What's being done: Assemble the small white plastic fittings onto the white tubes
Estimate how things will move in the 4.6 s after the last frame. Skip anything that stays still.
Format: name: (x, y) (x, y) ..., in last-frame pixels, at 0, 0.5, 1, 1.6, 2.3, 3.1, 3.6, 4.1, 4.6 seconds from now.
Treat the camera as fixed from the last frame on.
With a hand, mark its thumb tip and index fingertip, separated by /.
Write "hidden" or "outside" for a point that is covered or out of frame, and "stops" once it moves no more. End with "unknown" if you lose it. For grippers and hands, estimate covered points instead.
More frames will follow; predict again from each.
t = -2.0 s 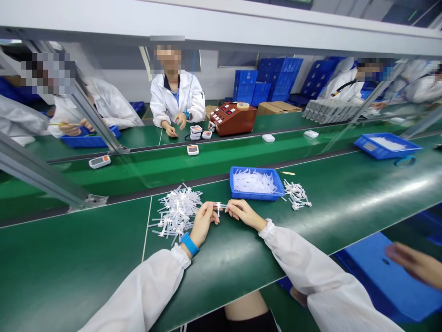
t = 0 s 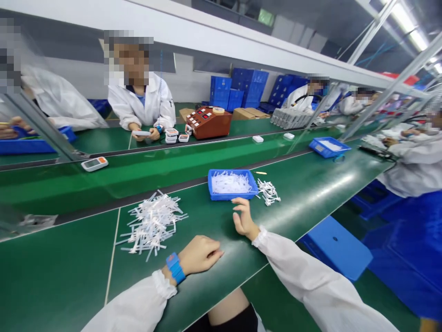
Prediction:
white plastic fitting with tubes: hidden (262, 190) (240, 204) (191, 208) (194, 210) (198, 212) (195, 210) (198, 212) (199, 211)
translucent white tube: hidden hidden hidden hidden hidden (229, 176) (218, 180) (198, 204) (198, 205)
left hand: (223, 252)/(213, 260) (223, 251)/(214, 259) (215, 228)/(219, 223) (190, 212)/(195, 206) (194, 211)/(198, 216) (197, 212)/(201, 218) (195, 211)/(199, 216) (198, 213)/(202, 219) (199, 212)/(202, 217)
right hand: (234, 214)/(234, 209) (260, 193)/(260, 195) (247, 205)/(243, 206) (192, 212)/(191, 211) (222, 180)/(220, 179) (230, 174)/(230, 175) (218, 181)/(220, 182) (197, 206)/(199, 207) (197, 206)/(199, 211)

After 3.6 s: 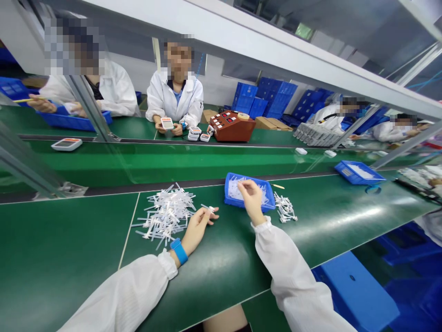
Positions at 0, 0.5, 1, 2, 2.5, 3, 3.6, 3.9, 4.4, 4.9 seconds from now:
translucent white tube: (239, 184) (215, 204) (214, 204) (216, 204) (216, 206) (213, 214) (214, 214) (215, 213) stops
right hand: (239, 185)/(240, 186) (214, 205)/(215, 207) (214, 206)/(214, 211) (216, 206)/(216, 208) (217, 208)/(216, 210) (214, 216)/(213, 219) (214, 215)/(214, 219) stops

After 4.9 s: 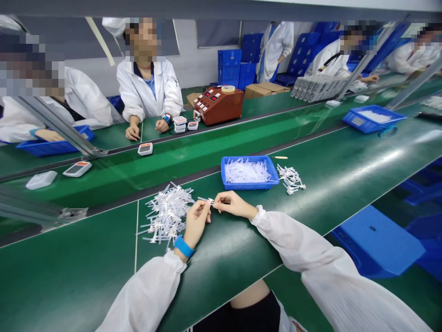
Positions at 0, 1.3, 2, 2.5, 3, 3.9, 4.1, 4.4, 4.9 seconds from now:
translucent white tube: (215, 203) (215, 203) (215, 204) (214, 203) (211, 214) hidden hidden hidden hidden
left hand: (212, 204)/(212, 208) (211, 204)/(212, 207) (213, 204)/(213, 208) (212, 203)/(211, 208) (210, 204)/(211, 214) (208, 203)/(208, 215) stops
right hand: (213, 206)/(216, 209) (213, 207)/(216, 209) (213, 206)/(217, 209) (213, 206)/(215, 208) (212, 209)/(218, 211) (211, 211)/(215, 221) stops

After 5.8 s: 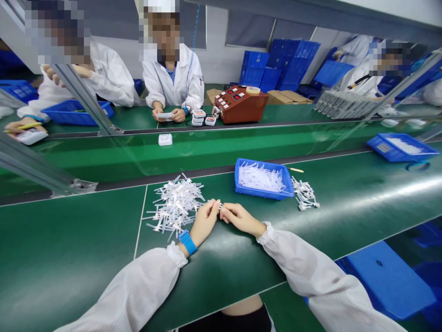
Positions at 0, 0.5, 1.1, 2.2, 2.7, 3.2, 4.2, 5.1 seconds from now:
right hand: (221, 211)/(224, 221) (222, 210)/(225, 221) (223, 210)/(226, 220) (221, 210)/(225, 221) (222, 210)/(224, 220) (223, 207)/(224, 217) (223, 206)/(223, 215) (224, 206)/(224, 207)

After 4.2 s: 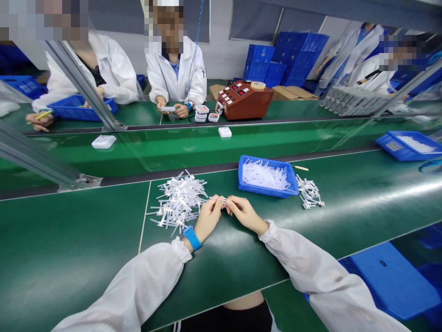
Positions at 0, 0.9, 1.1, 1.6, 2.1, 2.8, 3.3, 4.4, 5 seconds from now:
translucent white tube: hidden (227, 192) (227, 192) (227, 193) (228, 192) (221, 204) (227, 198) hidden hidden
left hand: (224, 198)/(224, 210) (222, 197)/(223, 204) (223, 198)/(223, 205) (225, 198)/(223, 206) (224, 197)/(223, 205) (221, 196)/(222, 205) (214, 194)/(220, 201) (241, 240)/(232, 250) (243, 238)/(232, 247)
right hand: (227, 203)/(227, 212) (228, 203)/(228, 204) (229, 202)/(229, 204) (227, 202)/(228, 205) (229, 201)/(230, 206) (230, 200)/(227, 198) (230, 198)/(231, 203) (244, 193)/(238, 190) (322, 184)/(315, 179)

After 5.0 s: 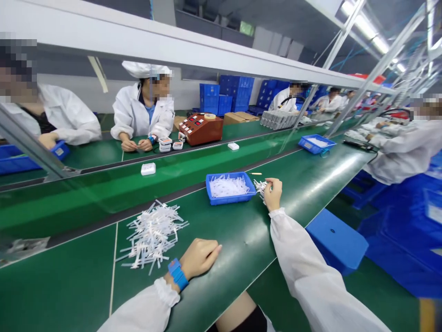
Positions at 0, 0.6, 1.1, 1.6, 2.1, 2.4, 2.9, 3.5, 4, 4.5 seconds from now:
white plastic fitting with tubes: hidden (265, 187) (257, 192) (204, 221) (202, 218) stops
left hand: (219, 248)/(212, 260) (221, 250)/(214, 261) (220, 240)/(218, 251) (208, 223)/(210, 226) stops
right hand: (269, 184)/(264, 182) (267, 185)/(265, 186) (256, 194)/(255, 194) (214, 236)/(211, 240) (226, 190)/(225, 186) (224, 186)/(222, 188) (222, 184)/(221, 184) stops

